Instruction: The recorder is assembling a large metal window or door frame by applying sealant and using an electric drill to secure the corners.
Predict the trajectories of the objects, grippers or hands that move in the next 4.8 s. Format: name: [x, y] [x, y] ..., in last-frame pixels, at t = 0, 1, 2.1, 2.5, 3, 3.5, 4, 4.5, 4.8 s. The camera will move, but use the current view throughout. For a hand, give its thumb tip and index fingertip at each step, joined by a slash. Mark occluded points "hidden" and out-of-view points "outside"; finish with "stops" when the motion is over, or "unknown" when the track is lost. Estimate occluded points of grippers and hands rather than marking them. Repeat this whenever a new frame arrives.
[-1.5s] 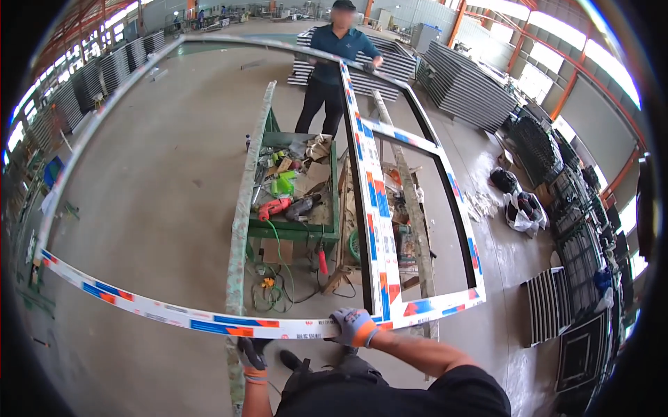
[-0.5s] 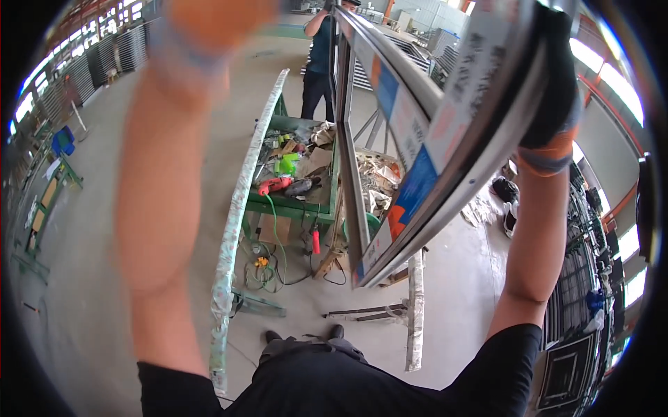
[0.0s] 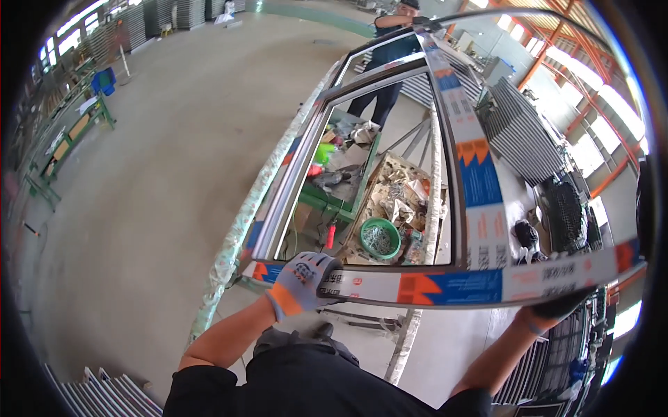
large aluminium window frame with printed tape: [467, 146] [408, 173] [411, 186] [405, 189] [411, 193] stops
green and red cordless drill: hidden hidden hidden hidden [432, 226] [434, 225] [440, 230] [358, 211] [353, 202]
left hand: [342, 295]/[338, 253] [287, 291]/[290, 276] [302, 307]/[303, 280] [310, 296]/[303, 277] [289, 296]/[293, 275] [281, 299]/[285, 278] [349, 287]/[344, 260] [345, 257]/[347, 253] [341, 237]/[345, 248]
right hand: [598, 280]/[596, 248] [423, 313]/[412, 306] [433, 310]/[433, 310] [431, 310]/[430, 307] [424, 264]/[427, 265] [423, 239]/[437, 241] [435, 252]/[448, 237] [415, 256]/[426, 240] [411, 222]/[410, 226]

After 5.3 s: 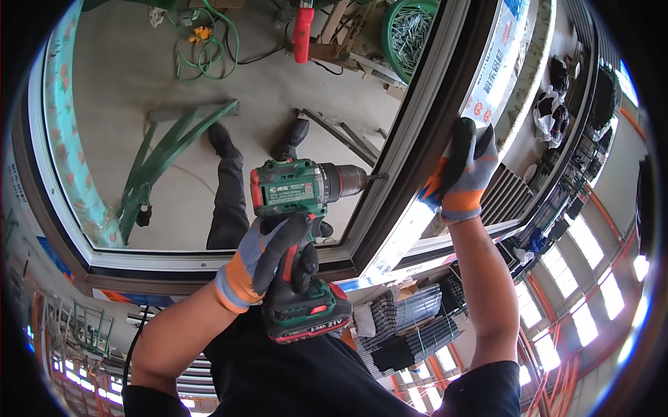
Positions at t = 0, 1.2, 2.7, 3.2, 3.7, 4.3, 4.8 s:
green and red cordless drill: [297, 221] [314, 214] [330, 196] [339, 264] [323, 272] [326, 300] [378, 390]
left hand: [301, 223]/[312, 223] [300, 223]/[303, 218] [315, 230]/[317, 239] [315, 217]/[319, 213] [310, 194]/[311, 217] [322, 211]/[323, 228] [350, 327]/[349, 303]
right hand: [465, 120]/[462, 113] [456, 124]/[459, 112] [450, 131]/[460, 114] [445, 117]/[458, 105] [438, 108]/[452, 98] [438, 103]/[453, 99] [353, 329]/[380, 294]

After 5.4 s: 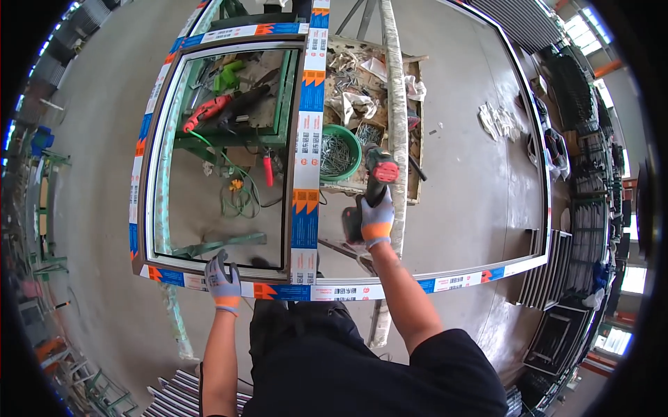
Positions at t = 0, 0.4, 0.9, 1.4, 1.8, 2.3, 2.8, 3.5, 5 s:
large aluminium window frame with printed tape: [312, 104] [312, 104] [312, 104] [312, 104] [312, 104] [312, 104] [312, 104] [266, 97] [327, 87]
green and red cordless drill: [373, 193] [374, 175] [403, 155] [379, 155] hidden hidden hidden hidden hidden
black corded electric drill: [245, 102] [245, 102] [245, 102] [245, 102] [245, 102] [245, 102] [245, 102] [245, 102] [133, 90]
left hand: [234, 267]/[223, 253] [237, 271]/[226, 257] [249, 271]/[239, 256] [250, 262]/[241, 253] [186, 337]/[173, 329] outside [187, 399]/[190, 399] [108, 278]/[112, 281] [147, 97]/[155, 101]
right hand: [362, 199]/[376, 185] [365, 183]/[370, 183] [387, 156]/[388, 152] [350, 141]/[355, 131] [254, 223]/[251, 203] [191, 320]/[185, 308] [171, 292]/[179, 294] [128, 249]/[131, 244] [125, 131]/[135, 117]

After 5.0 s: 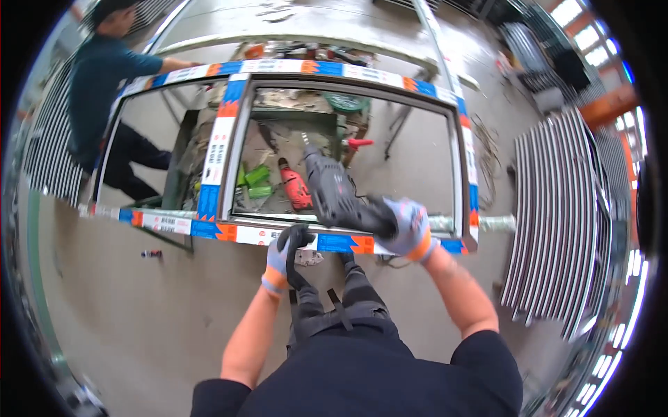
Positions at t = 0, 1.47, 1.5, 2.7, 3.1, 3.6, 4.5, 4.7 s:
large aluminium window frame with printed tape: [303, 69] [303, 69] [303, 69] [303, 69] [335, 77] [370, 100] [446, 171] [446, 171]
black corded electric drill: [339, 193] [407, 300] [406, 300] [411, 293] stops
left hand: [300, 240]/[304, 231] [412, 224]/[407, 218] [413, 224]/[407, 218] [418, 225]/[409, 219] [418, 226]/[412, 221] [414, 231]/[411, 225] stops
right hand: [373, 233]/[370, 196] [402, 323]/[410, 306] [401, 323]/[409, 306] [397, 316]/[417, 300] stops

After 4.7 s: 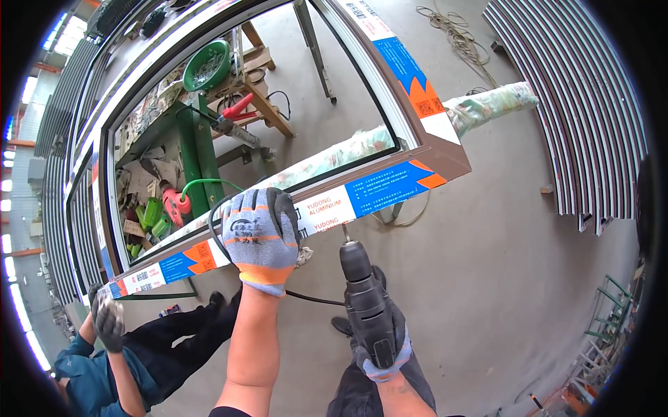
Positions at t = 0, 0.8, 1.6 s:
right hand: [360, 345]/[388, 309] [356, 344]/[376, 316] [361, 334]/[374, 311]

